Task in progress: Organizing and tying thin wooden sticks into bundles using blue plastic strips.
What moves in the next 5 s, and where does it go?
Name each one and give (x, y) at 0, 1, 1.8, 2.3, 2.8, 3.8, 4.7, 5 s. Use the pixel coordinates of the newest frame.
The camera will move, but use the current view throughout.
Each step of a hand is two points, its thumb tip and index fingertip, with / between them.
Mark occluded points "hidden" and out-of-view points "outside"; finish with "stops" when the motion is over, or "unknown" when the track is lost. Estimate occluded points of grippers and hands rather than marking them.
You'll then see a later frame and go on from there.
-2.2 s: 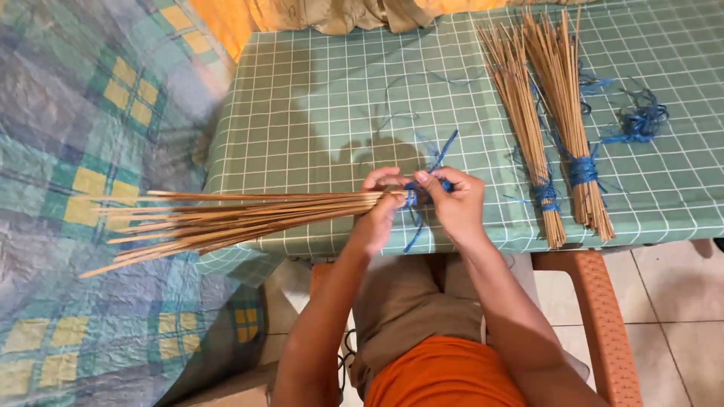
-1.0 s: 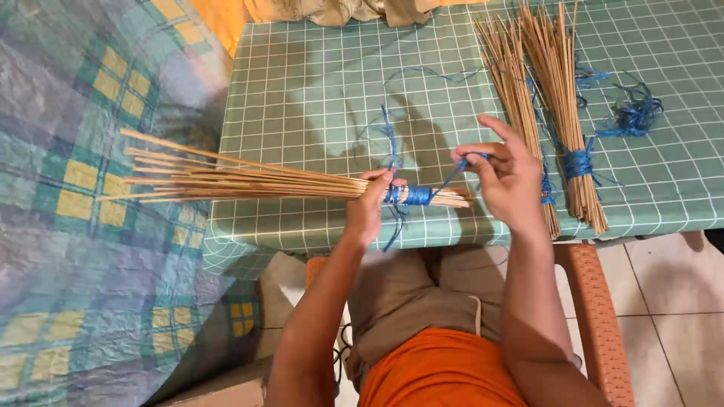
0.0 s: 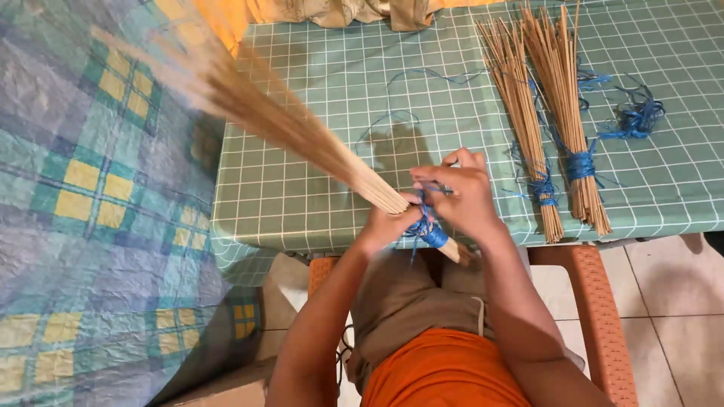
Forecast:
medium bundle of wooden sticks: (322, 149) (291, 194) (298, 185) (284, 194) (270, 201) (279, 134) (494, 107) (489, 114)
blue plastic tie strip: (428, 228) (401, 199) (400, 204) (402, 199) (403, 197) (394, 178) (490, 173) (479, 181)
left hand: (428, 210)/(426, 202) (395, 179)/(392, 183) (396, 181)/(392, 194) (401, 180)/(395, 192) (400, 182)/(396, 191) (366, 144)/(373, 160) (406, 158)/(412, 150) (377, 152)/(383, 148)
right hand: (424, 184)/(414, 174) (416, 185)/(414, 184) (416, 200)/(402, 195) (416, 184)/(406, 177) (416, 188)/(418, 181) (436, 188)/(439, 198) (491, 171)/(507, 134) (486, 177)/(498, 150)

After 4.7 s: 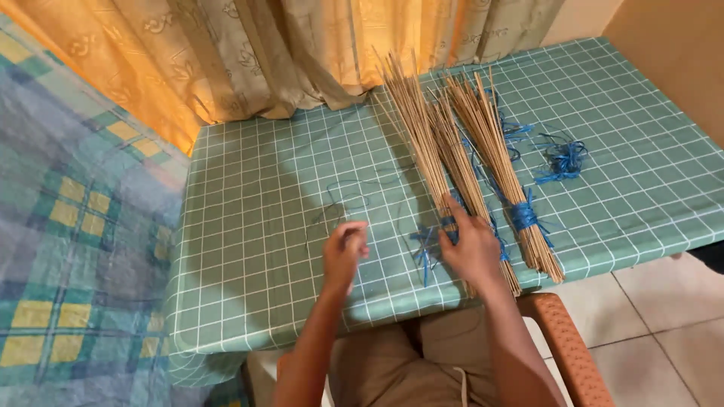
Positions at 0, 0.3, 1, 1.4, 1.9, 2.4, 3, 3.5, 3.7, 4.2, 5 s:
thick bundle of wooden sticks: (501, 175) (501, 175) (501, 175) (503, 172) (530, 162) (570, 146) (311, 240) (301, 242) (301, 241) (307, 242) (302, 238)
blue plastic tie strip: (523, 215) (523, 215) (523, 215) (521, 222) (532, 214) (546, 201) (440, 253) (365, 289) (364, 287) (372, 292) (371, 291)
thin blue plastic strand: (351, 190) (351, 190) (351, 190) (351, 190) (351, 190) (351, 190) (351, 190) (351, 190) (341, 193) (353, 207) (415, 136)
left hand: (359, 236)/(364, 226) (330, 236)/(336, 230) (304, 235)/(311, 233) (302, 235)/(310, 234) (304, 234)/(311, 234) (314, 234)/(320, 234) (325, 238)/(341, 226) (313, 231)/(322, 238) (310, 231)/(318, 237) (318, 234)/(321, 236) (315, 236)/(318, 236)
right hand: (442, 236)/(448, 200) (442, 238)/(447, 211) (508, 178)/(521, 162) (498, 197)/(515, 172) (525, 185)/(541, 159) (557, 161)/(590, 126) (367, 268)/(348, 255) (364, 203)/(370, 184) (378, 191)/(378, 188) (362, 189)/(366, 177) (441, 103)/(432, 105)

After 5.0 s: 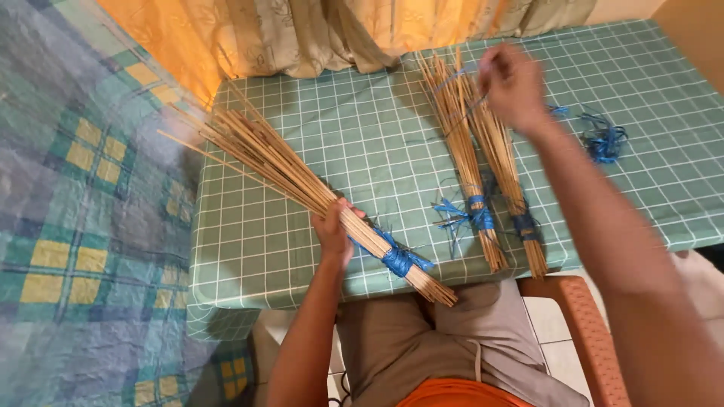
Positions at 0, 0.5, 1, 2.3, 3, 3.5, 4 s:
thick bundle of wooden sticks: (328, 203) (324, 211) (325, 210) (360, 202) (362, 210) (362, 212) (323, 210)
blue plastic tie strip: (399, 260) (395, 266) (395, 266) (417, 187) (452, 188) (516, 171) (601, 123)
thin blue plastic strand: (464, 102) hidden hidden (573, 96) (573, 96) hidden hidden
left hand: (342, 202)/(344, 202) (337, 206)/(341, 210) (337, 208)/(344, 211) (333, 202)/(340, 185) (356, 211)/(360, 202) (348, 209)/(350, 201) (323, 197)/(316, 196)

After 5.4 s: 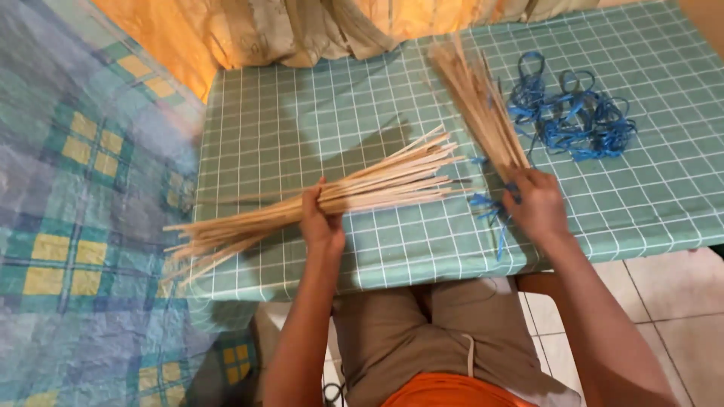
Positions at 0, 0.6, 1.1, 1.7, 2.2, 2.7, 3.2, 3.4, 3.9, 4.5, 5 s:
medium bundle of wooden sticks: (498, 153) (508, 146) (507, 147) (500, 150) (498, 156) (487, 158) (482, 148) (394, 162) (354, 207) (324, 223) (338, 200)
thick bundle of wooden sticks: (322, 201) (329, 184) stops
blue plastic tie strip: (503, 203) (507, 199) (510, 201) (509, 199) (508, 211) (501, 212) (512, 218) (497, 205) (469, 181) (568, 127) hidden
left hand: (319, 188)/(322, 182) (334, 163)/(339, 178) (359, 198)/(367, 218) (401, 223)/(394, 239) (401, 214)/(395, 232) (399, 187)/(396, 203) (428, 175)/(418, 170) (433, 165)/(427, 168) (363, 194)/(365, 191) (314, 214)/(320, 214) (361, 189)/(361, 184)
right hand: (507, 195)/(510, 175) (515, 191)/(512, 175) (516, 191)/(520, 167) (513, 198)/(518, 176) (511, 206)/(522, 178) (494, 211)/(509, 186) (497, 206)/(510, 182) (483, 205)/(482, 184) (436, 203)/(446, 204) (575, 128)/(550, 146) (617, 160)/(562, 139)

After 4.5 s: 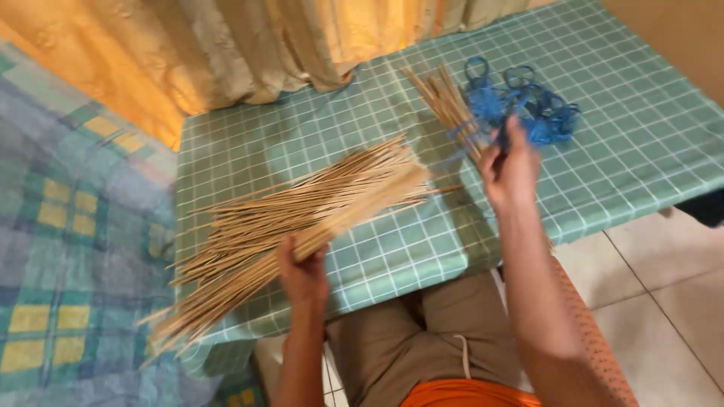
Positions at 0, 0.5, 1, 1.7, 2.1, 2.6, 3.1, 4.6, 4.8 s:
medium bundle of wooden sticks: (300, 243) (313, 220) (320, 207) hidden hidden hidden hidden hidden hidden
thin bundle of wooden sticks: (472, 141) (472, 141) (472, 141) (472, 141) (484, 160) (437, 156) (305, 232) (306, 219) (306, 224)
blue plastic tie strip: (518, 206) (518, 206) (518, 206) (518, 206) (518, 216) hidden hidden (385, 176) (385, 179)
looped tangle of blue plastic strips: (480, 90) (480, 90) (480, 90) (480, 90) (480, 90) (480, 90) (480, 90) (480, 90) (465, 123)
left hand: (290, 237)/(296, 236) (335, 205)/(335, 200) (332, 190)/(366, 220) (351, 199)/(357, 203) (355, 222)/(363, 240) (357, 234)/(380, 224) (326, 216)/(343, 212) (294, 224)/(305, 219) (293, 225)/(305, 219)
right hand: (513, 117)/(495, 136) (557, 139)/(509, 128) (368, 187)/(359, 177) (443, 155)/(435, 147) (477, 175)/(506, 177) (456, 194)/(464, 186) (374, 227)/(377, 206) (493, 147)/(498, 127) (445, 203)/(448, 193)

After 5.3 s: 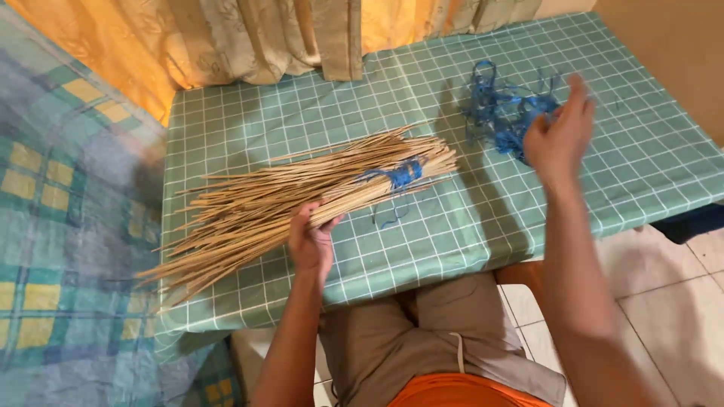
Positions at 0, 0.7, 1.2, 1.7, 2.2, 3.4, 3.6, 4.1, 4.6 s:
thin bundle of wooden sticks: (317, 215) (327, 218) (325, 221) (326, 220) (324, 222) (313, 210) (314, 205) (318, 183) hidden
blue plastic tie strip: (404, 174) (415, 181) (419, 183) (420, 184) (420, 184) (572, 139) hidden hidden hidden
left hand: (306, 214)/(316, 211) (313, 219)/(318, 214) (309, 222)/(315, 216) (309, 224)/(315, 218) (307, 225)/(314, 218) (287, 220)/(291, 216) (297, 205)/(299, 204) (301, 169)/(309, 180) (333, 192)/(351, 204)
right hand: (541, 127)/(561, 98) (395, 196)/(402, 201) (404, 199)/(409, 202) (404, 199)/(409, 206) (404, 201)/(411, 206) (542, 119)/(531, 122) (524, 127)/(499, 136) (459, 187)/(532, 162) (414, 208)/(423, 185)

